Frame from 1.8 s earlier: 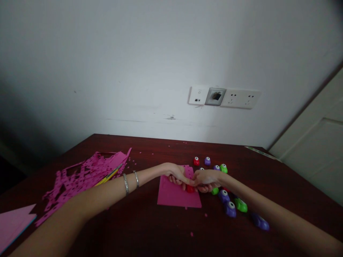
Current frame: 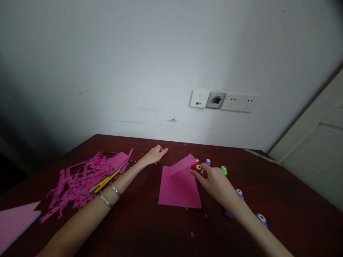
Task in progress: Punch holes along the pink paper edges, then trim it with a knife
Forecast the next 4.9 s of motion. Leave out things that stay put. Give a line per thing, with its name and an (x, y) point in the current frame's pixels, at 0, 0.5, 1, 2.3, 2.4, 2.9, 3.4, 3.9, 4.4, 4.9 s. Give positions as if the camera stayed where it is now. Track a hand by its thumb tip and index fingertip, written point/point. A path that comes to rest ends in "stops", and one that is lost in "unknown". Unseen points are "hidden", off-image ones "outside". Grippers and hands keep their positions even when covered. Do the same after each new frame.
pink paper with punched edges: (181, 165) (182, 156) (178, 151) (179, 158) (181, 159) stops
red craft punch: (197, 168) (199, 166) (200, 167) (233, 174) stops
left hand: (169, 149)/(164, 153) (176, 157)/(177, 157) (172, 151)/(172, 151) (173, 155)/(173, 155) (174, 156)/(174, 156) stops

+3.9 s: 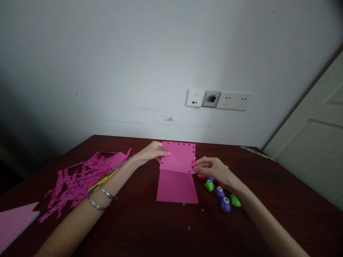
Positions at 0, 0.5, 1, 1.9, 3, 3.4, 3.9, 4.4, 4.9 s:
pink paper with punched edges: (178, 157) (178, 158) (178, 158) (178, 161) (181, 180) (182, 183) stops
left hand: (171, 154)/(171, 155) (171, 155)/(172, 156) (171, 155)/(171, 156) (171, 152)/(170, 155) (177, 164)/(180, 163) (177, 168)/(182, 162) (176, 168)/(182, 164) (176, 166)/(182, 164) (174, 166)/(179, 162)
right hand: (195, 169)/(194, 167) (196, 170)/(192, 167) (194, 174)/(190, 167) (194, 176)/(192, 175) unknown

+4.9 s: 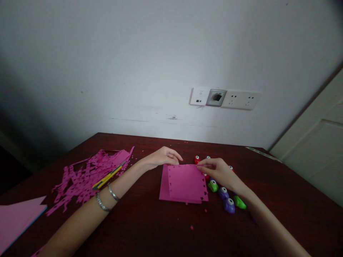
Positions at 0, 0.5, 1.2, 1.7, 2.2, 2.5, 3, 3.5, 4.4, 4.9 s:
pink paper with punched edges: (187, 181) (188, 177) (193, 164) (192, 161) (188, 158) (188, 160) (187, 160) (187, 159) (186, 160) (177, 175)
left hand: (178, 165)/(183, 161) (177, 156)/(180, 156) (177, 162)/(178, 163) (175, 160)/(177, 161) (172, 158)/(174, 158) (173, 161)/(175, 160) (173, 159)/(172, 160) (173, 157)/(172, 160) (171, 159)/(172, 161) (169, 165)/(165, 170)
right hand: (198, 167)/(196, 171) (200, 164)/(198, 166) (208, 156)/(207, 155) (209, 155)/(205, 152) (205, 162)/(204, 159) (205, 162)/(202, 159) (203, 161)/(203, 158) (204, 161)/(202, 158) (205, 161)/(200, 156) (191, 173)/(188, 167)

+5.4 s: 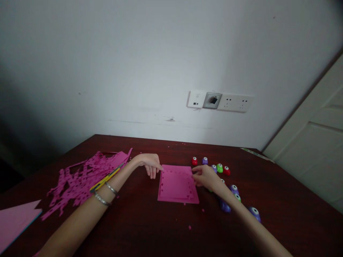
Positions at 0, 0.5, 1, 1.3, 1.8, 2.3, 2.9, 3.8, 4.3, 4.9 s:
pink paper with punched edges: (177, 183) (176, 185) (176, 185) (176, 185) (176, 185) (176, 185) (176, 185) (177, 183) (166, 171) (130, 151)
plain pink square paper: (178, 185) (178, 185) (178, 185) (178, 185) (178, 185) (178, 185) (178, 185) (179, 184) (166, 177) (122, 163)
red craft punch: (227, 171) (227, 171) (228, 170) (217, 163) hidden hidden hidden hidden hidden hidden
red craft punch: (195, 161) (195, 161) (196, 164) (195, 161) (179, 151) (168, 146) (168, 147) (168, 147) hidden hidden
red craft punch: (202, 176) (202, 176) (204, 174) (204, 172) (185, 159) (174, 153) (174, 153) (174, 153) hidden hidden
green craft punch: (210, 186) (210, 186) (208, 183) (207, 182) (206, 182) (206, 182) (205, 181) (185, 152) hidden hidden
green craft punch: (220, 168) (220, 168) (220, 168) (213, 163) (192, 149) (181, 143) (181, 144) (181, 144) hidden hidden
purple craft punch: (214, 168) (214, 168) (214, 168) (208, 162) hidden hidden hidden hidden hidden hidden
purple craft punch: (211, 177) (211, 177) (209, 174) (205, 166) hidden hidden hidden hidden hidden hidden
purple craft punch: (220, 193) (220, 193) (215, 178) hidden hidden hidden hidden hidden hidden hidden
purple craft punch: (225, 206) (225, 206) (220, 187) (211, 172) hidden hidden hidden hidden hidden hidden
purple craft punch: (255, 214) (254, 216) (232, 185) (220, 170) (196, 153) (185, 147) hidden hidden hidden hidden
left hand: (165, 171)/(158, 173) (187, 178)/(185, 158) (201, 180)/(198, 152) (200, 176)/(200, 156) (184, 161)/(184, 147) (172, 154)/(173, 144) (171, 175)/(171, 166) (168, 178)/(167, 169) (159, 162)/(159, 159) (99, 119)/(103, 123)
right hand: (192, 176)/(189, 171) (231, 205)/(241, 177) (219, 190)/(233, 166) (210, 177)/(217, 155) (189, 160)/(194, 143) (178, 153)/(183, 138) (209, 184)/(204, 176) (186, 157)/(186, 153) (174, 157)/(176, 161) (142, 145)/(150, 152)

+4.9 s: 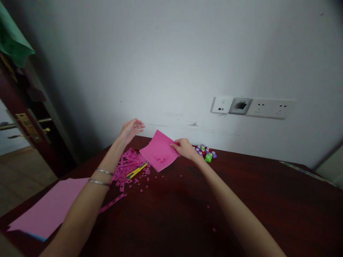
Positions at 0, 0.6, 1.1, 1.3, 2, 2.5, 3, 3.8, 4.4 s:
pink paper with punched edges: (160, 148) (166, 135) (201, 125) (212, 128) (218, 157) (207, 164) (203, 162) stops
plain pink square paper: (159, 153) (166, 151) (197, 142) (208, 147) (225, 179) (211, 174) (206, 167) stops
left hand: (139, 120)/(141, 123) (152, 115)/(155, 119) outside (223, 216)/(221, 194) (170, 152)/(172, 150) (203, 163)/(204, 161) (197, 162)/(196, 159) (196, 162)/(191, 150) (197, 161)/(198, 160)
right hand: (170, 143)/(176, 150) (177, 137)/(185, 146) (213, 131)/(217, 142) (227, 135)/(231, 147) (237, 161)/(240, 170) (222, 160)/(219, 152) (213, 175)/(215, 164) (211, 169)/(211, 166) (213, 165)/(212, 166)

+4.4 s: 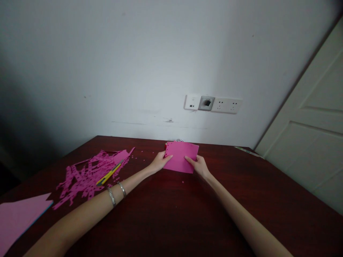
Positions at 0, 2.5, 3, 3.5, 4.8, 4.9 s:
pink paper with punched edges: (179, 155) (178, 173) (178, 173) (178, 173) (176, 169) (177, 166)
plain pink square paper: (181, 158) (180, 180) stops
yellow utility knife: (110, 174) (89, 152) (135, 143) (197, 157) (202, 166) (205, 163)
left hand: (173, 155)/(174, 154) (105, 142)/(103, 137) (136, 137)/(137, 137) (185, 153)/(183, 156) (167, 159)/(166, 159) (169, 155)/(167, 155)
right hand: (186, 157)/(186, 158) (195, 166)/(193, 167) (173, 166)/(170, 157) (192, 162)/(192, 165) (198, 167)/(196, 168) (200, 165)/(198, 166)

